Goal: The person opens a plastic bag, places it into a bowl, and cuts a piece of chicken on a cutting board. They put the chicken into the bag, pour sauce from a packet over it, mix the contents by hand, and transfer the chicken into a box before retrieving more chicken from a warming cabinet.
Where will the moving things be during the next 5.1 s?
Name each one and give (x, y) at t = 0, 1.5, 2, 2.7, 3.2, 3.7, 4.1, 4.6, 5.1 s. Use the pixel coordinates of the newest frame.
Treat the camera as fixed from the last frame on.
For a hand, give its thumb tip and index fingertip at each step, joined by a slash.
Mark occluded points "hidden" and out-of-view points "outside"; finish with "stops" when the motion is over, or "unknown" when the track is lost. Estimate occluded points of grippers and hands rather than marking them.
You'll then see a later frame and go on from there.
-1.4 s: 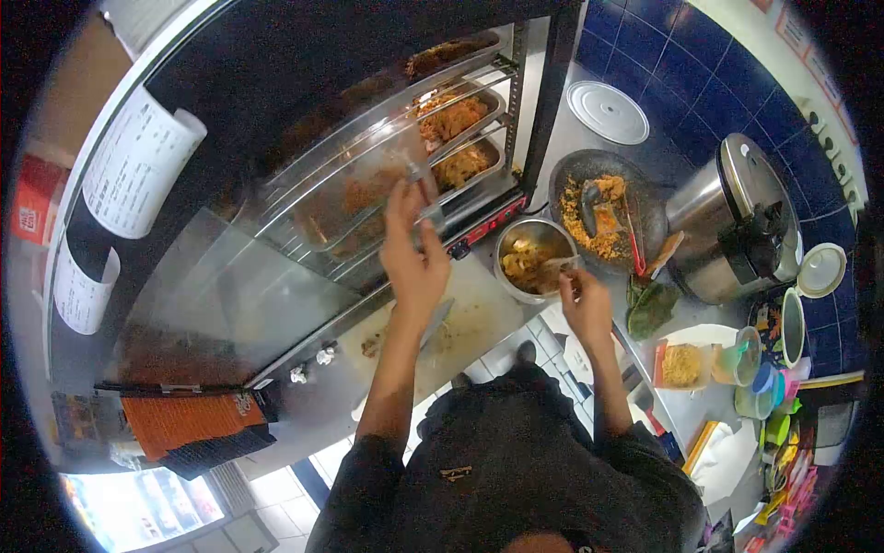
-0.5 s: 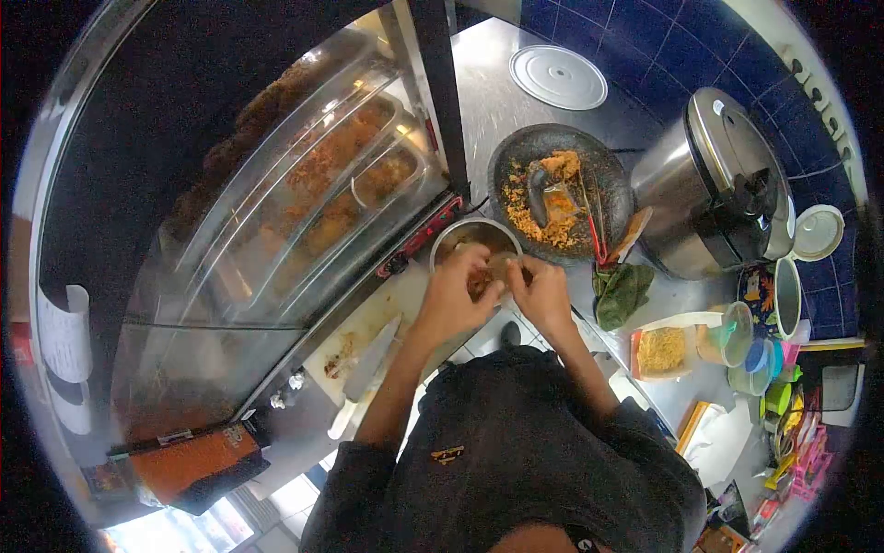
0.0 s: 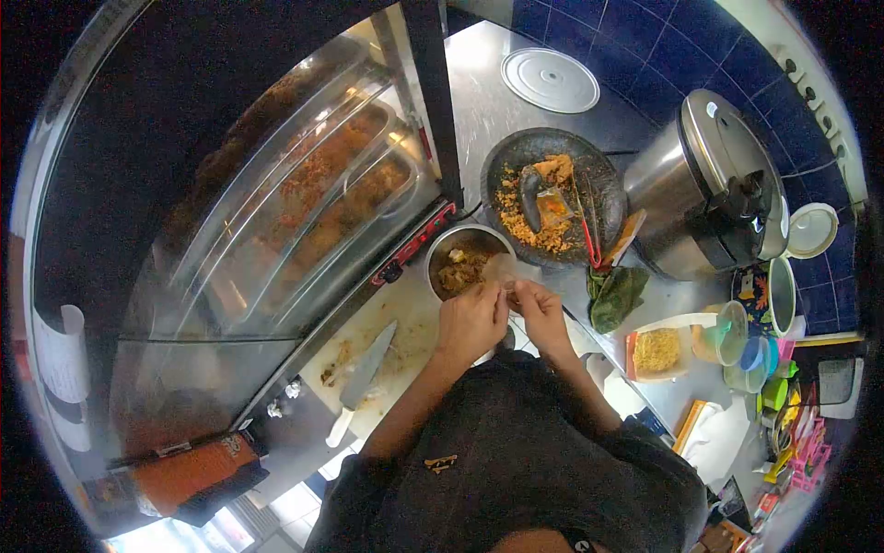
sliding glass cabinet door: (290, 214) (290, 214) (290, 214) (290, 214) (290, 214) (297, 201) (300, 215) (238, 285) (213, 351)
sauce-stained clear plastic bag: (497, 271) (508, 298) stops
piece of fried chicken: (555, 167) (555, 167) (555, 167) (555, 167) (555, 167) (547, 167) (546, 168) (551, 159) (477, 150)
left hand: (503, 292)/(493, 294) (389, 361)/(375, 361) (351, 367)/(349, 370) (460, 367)/(461, 365) (548, 331)/(552, 323) (428, 183)/(431, 139) (421, 192)/(409, 148) (324, 268)/(298, 245) (271, 321)/(247, 319)
right hand: (517, 282)/(504, 285) (531, 303)/(535, 304) (362, 367)/(361, 367) (454, 281)/(432, 271) (541, 173)/(526, 161) (556, 175)/(550, 157) (548, 171)/(544, 159) (545, 160)/(548, 153) (482, 160)/(482, 147)

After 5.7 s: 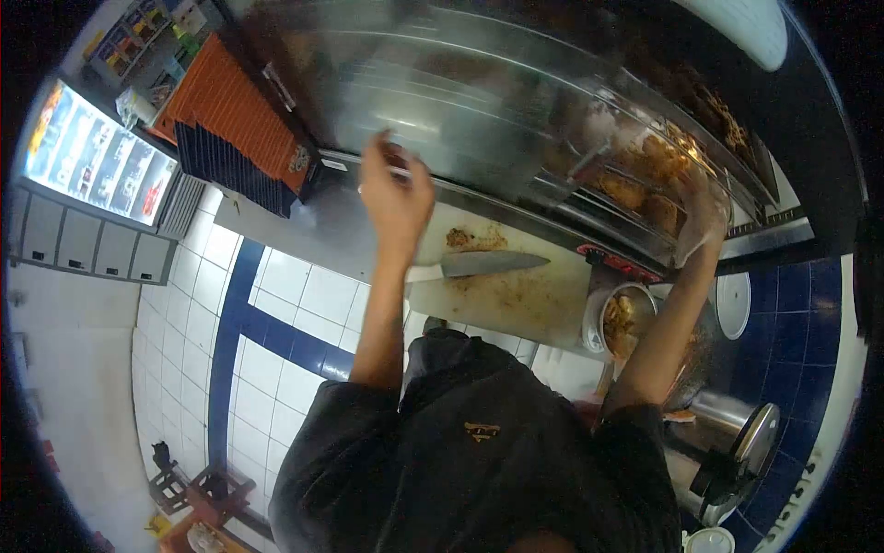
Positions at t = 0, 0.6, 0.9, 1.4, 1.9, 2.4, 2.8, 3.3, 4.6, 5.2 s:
metal tray of fried chicken: (624, 191) (624, 191) (619, 194) (624, 204) (625, 217) (613, 214) (616, 235) (619, 268) (624, 204) (618, 195)
left hand: (417, 152)/(397, 128) (311, 101)/(275, 88) (310, 99)/(279, 85) (475, 192)/(478, 175) (601, 268)/(599, 261) (603, 259)/(596, 249) (584, 278)/(580, 265) (569, 328)/(564, 319) (634, 259)/(627, 263) (666, 253)/(667, 254)
right hand: (688, 168)/(690, 167) (659, 242)/(668, 244) (667, 244)/(672, 247) (665, 256)/(656, 253) (644, 284)/(627, 279) (629, 273)/(609, 274) (684, 290)/(670, 284) (666, 335)/(676, 319) (674, 235)/(676, 226) (723, 327)/(704, 307)

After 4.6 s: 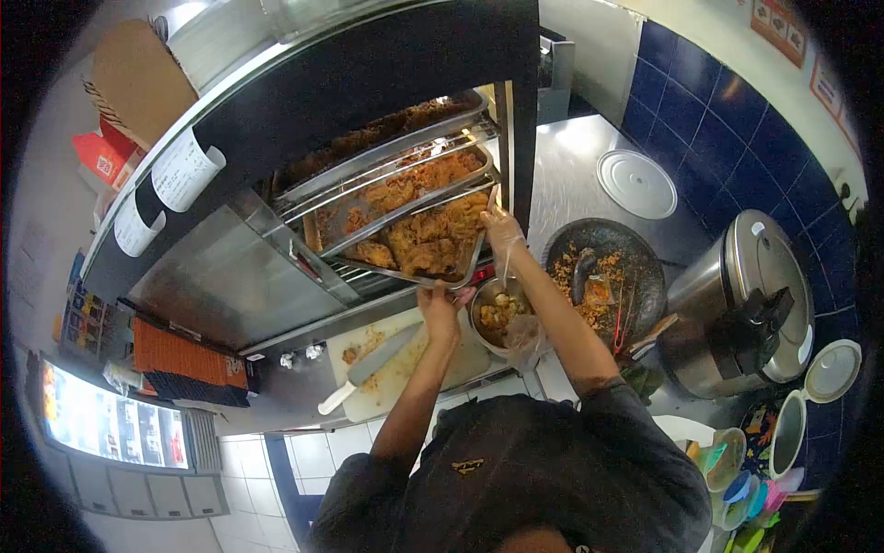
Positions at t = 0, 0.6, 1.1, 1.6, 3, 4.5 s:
sauce-stained clear plastic bag: (525, 340) (525, 340) (525, 340) (525, 340) (525, 340) (531, 320)
left hand: (436, 274)/(437, 280) (466, 241)/(475, 239) (390, 356)/(391, 361) (377, 360)/(380, 362) (369, 388)/(363, 378) (531, 356)/(543, 343)
right hand: (482, 216)/(484, 206) (529, 246)/(505, 250) (406, 353)/(399, 358) (407, 381)/(404, 374) (448, 378)/(444, 373) (565, 304)/(533, 297)

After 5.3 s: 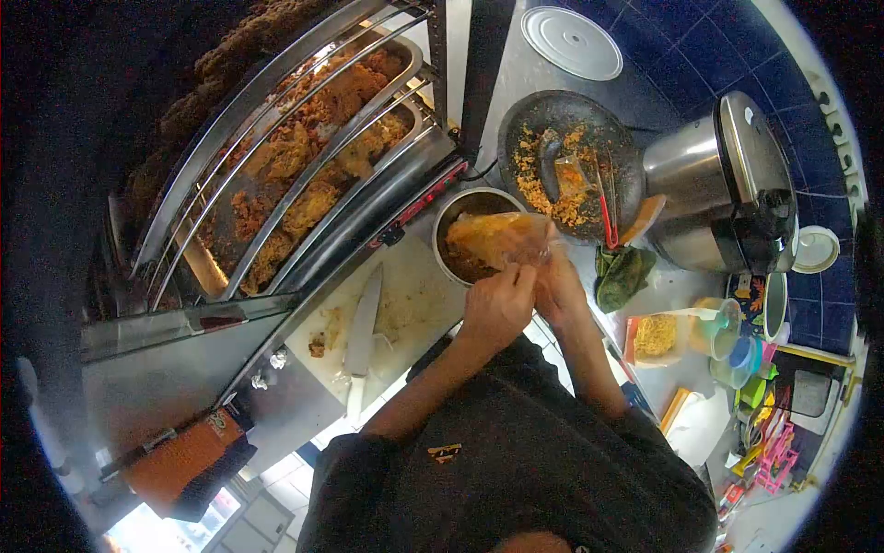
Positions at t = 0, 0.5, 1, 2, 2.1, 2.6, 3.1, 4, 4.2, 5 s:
sauce-stained clear plastic bag: (503, 239) (504, 247) (521, 253) (648, 333) (645, 333) (642, 335) (642, 352) (570, 312) (531, 323) (469, 336)
clear pouch of red sauce: (642, 218) (642, 218) (642, 218) (649, 216) (644, 219) (634, 234) (674, 248) (477, 282) (447, 300) (442, 301)
left hand: (532, 281)/(525, 279) (534, 298)/(535, 293) (544, 320)/(546, 311) (673, 231)/(658, 208) (669, 226)/(660, 202) (657, 218)/(660, 218) (695, 222)/(702, 224) (502, 237)/(500, 221) (469, 250)/(463, 244) (476, 247)/(469, 251)
right hand: (550, 221)/(518, 218) (547, 223)/(513, 221) (556, 215)/(506, 213) (677, 299)/(655, 287) (672, 300)/(651, 288) (669, 298)/(650, 286) (666, 317)/(648, 309) (574, 275)/(552, 276) (523, 297)/(508, 298) (453, 322)/(447, 316)

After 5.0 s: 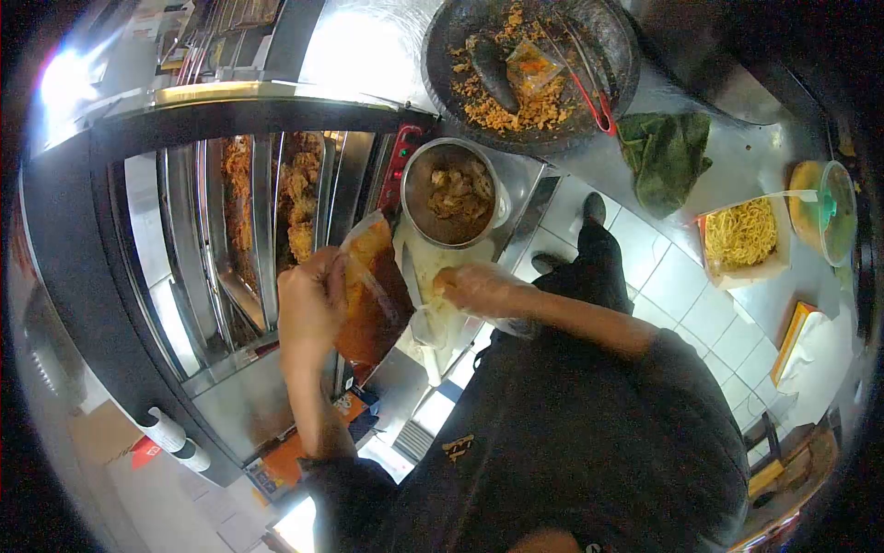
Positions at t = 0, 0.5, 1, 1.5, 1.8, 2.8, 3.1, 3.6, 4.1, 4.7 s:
sauce-stained clear plastic bag: (483, 293) (448, 307) (445, 311) (445, 307) (445, 306) (447, 282) (449, 276) (446, 289) (438, 289) (454, 271)
clear pouch of red sauce: (370, 294) (368, 283) (369, 274) (376, 262) (380, 258) (388, 247) (392, 244) (390, 267) (383, 272) (400, 255)
left hand: (340, 255)/(341, 258) (344, 244)/(347, 243) (356, 226)/(357, 225) (366, 209)/(368, 207) (376, 201)/(373, 202) (384, 187)/(389, 185) (399, 181)/(398, 184) (392, 208)/(394, 206) (375, 218)/(380, 214) (395, 191)/(396, 189)
right hand: (446, 290)/(443, 284) (413, 313)/(414, 305) (410, 320)/(415, 319) (412, 314)/(419, 314) (408, 317)/(413, 310) (406, 277)/(393, 269) (405, 271)/(392, 258) (407, 290)/(401, 280) (394, 292)/(389, 283) (405, 264)/(394, 251)

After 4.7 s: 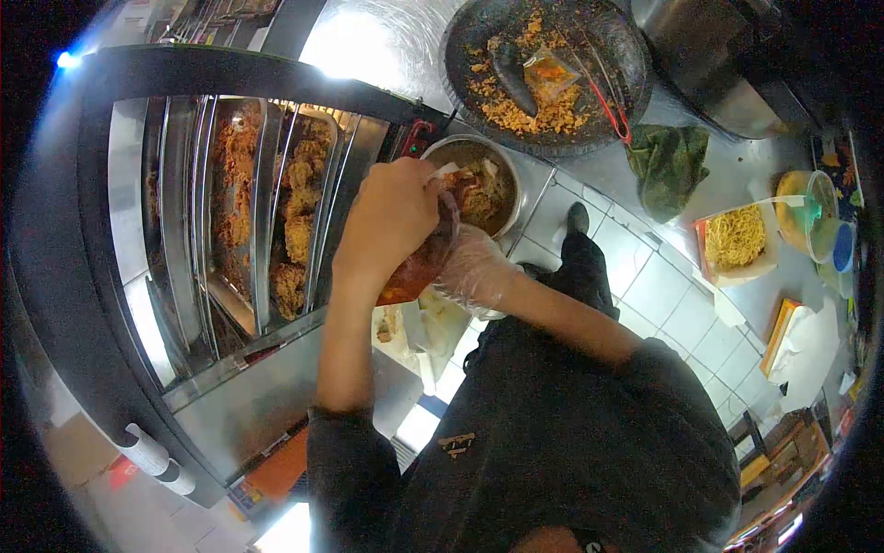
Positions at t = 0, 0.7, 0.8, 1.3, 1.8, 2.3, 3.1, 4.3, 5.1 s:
sauce-stained clear plastic bag: (472, 270) (481, 304) (474, 294) (458, 271) (463, 287) (481, 292) (492, 277) (461, 285) (511, 299)
clear pouch of red sauce: (423, 249) (433, 277) (426, 274) (405, 255) (409, 271) (429, 274) (443, 258) (408, 276) (393, 272)
left hand: (427, 178)/(425, 177) (440, 213)/(436, 217) (431, 212)/(427, 216) (402, 189)/(402, 188) (407, 209)/(405, 209) (432, 214)/(426, 215) (445, 192)/(440, 199) (406, 218)/(403, 221) (364, 281)/(369, 277)
right hand: (421, 261)/(409, 248) (440, 303)/(426, 286) (429, 294)/(415, 278) (412, 267)/(402, 257) (415, 281)/(403, 270) (434, 289)/(422, 277) (442, 273)/(429, 259) (422, 288)/(416, 279) (484, 298)/(482, 283)

